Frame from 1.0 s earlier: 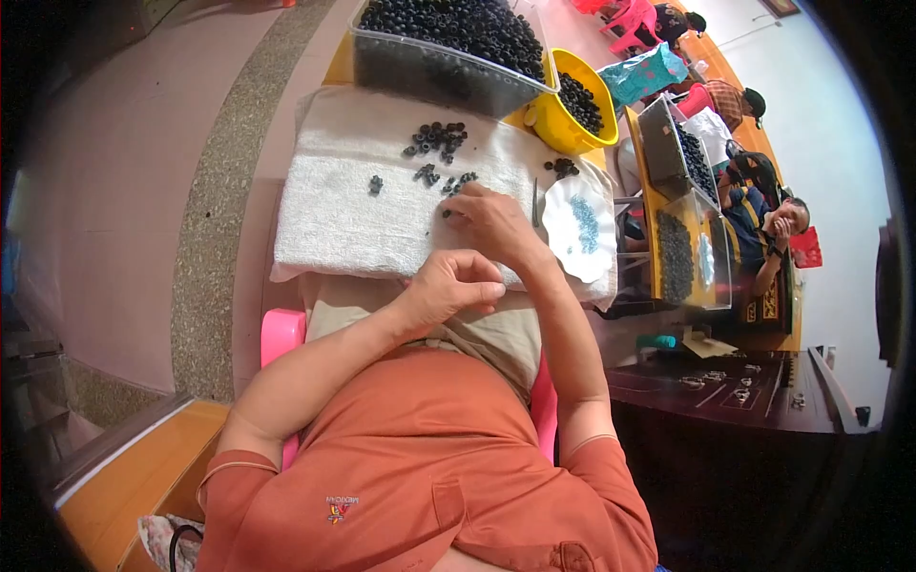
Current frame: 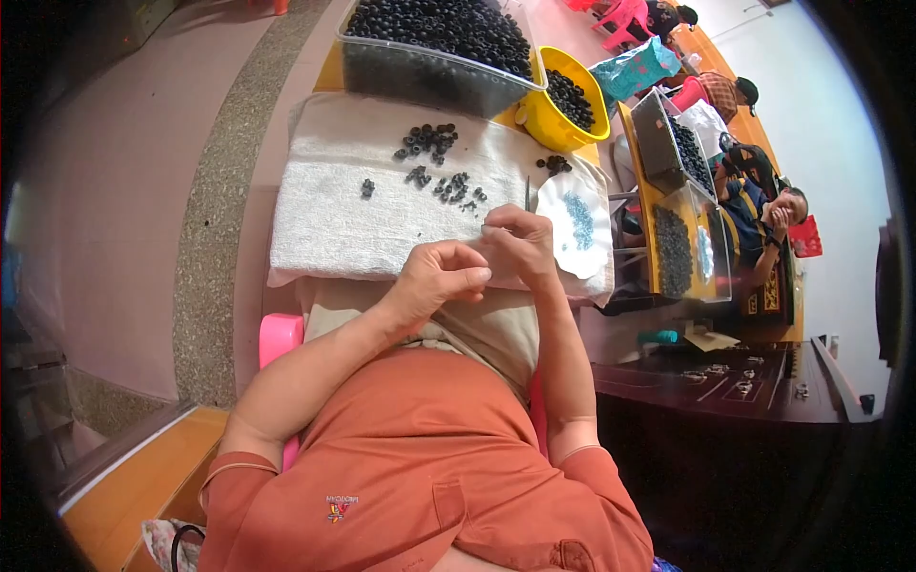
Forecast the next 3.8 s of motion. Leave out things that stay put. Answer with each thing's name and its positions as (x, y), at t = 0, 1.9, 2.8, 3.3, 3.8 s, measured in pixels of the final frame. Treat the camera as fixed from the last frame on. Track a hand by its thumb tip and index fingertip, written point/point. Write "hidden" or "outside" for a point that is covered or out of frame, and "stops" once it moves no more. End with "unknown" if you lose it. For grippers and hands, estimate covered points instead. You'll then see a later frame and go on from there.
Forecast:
small black plastic cap: (484, 232) (473, 250) stops
left hand: (484, 273)/(484, 268) (467, 252)/(465, 242) (469, 254)/(464, 245) (471, 264)/(465, 257) (470, 259)/(468, 249)
right hand: (488, 231)/(487, 226) (468, 269)/(473, 240) (468, 266)/(474, 241) (474, 273)/(476, 253) (473, 268)/(478, 247)

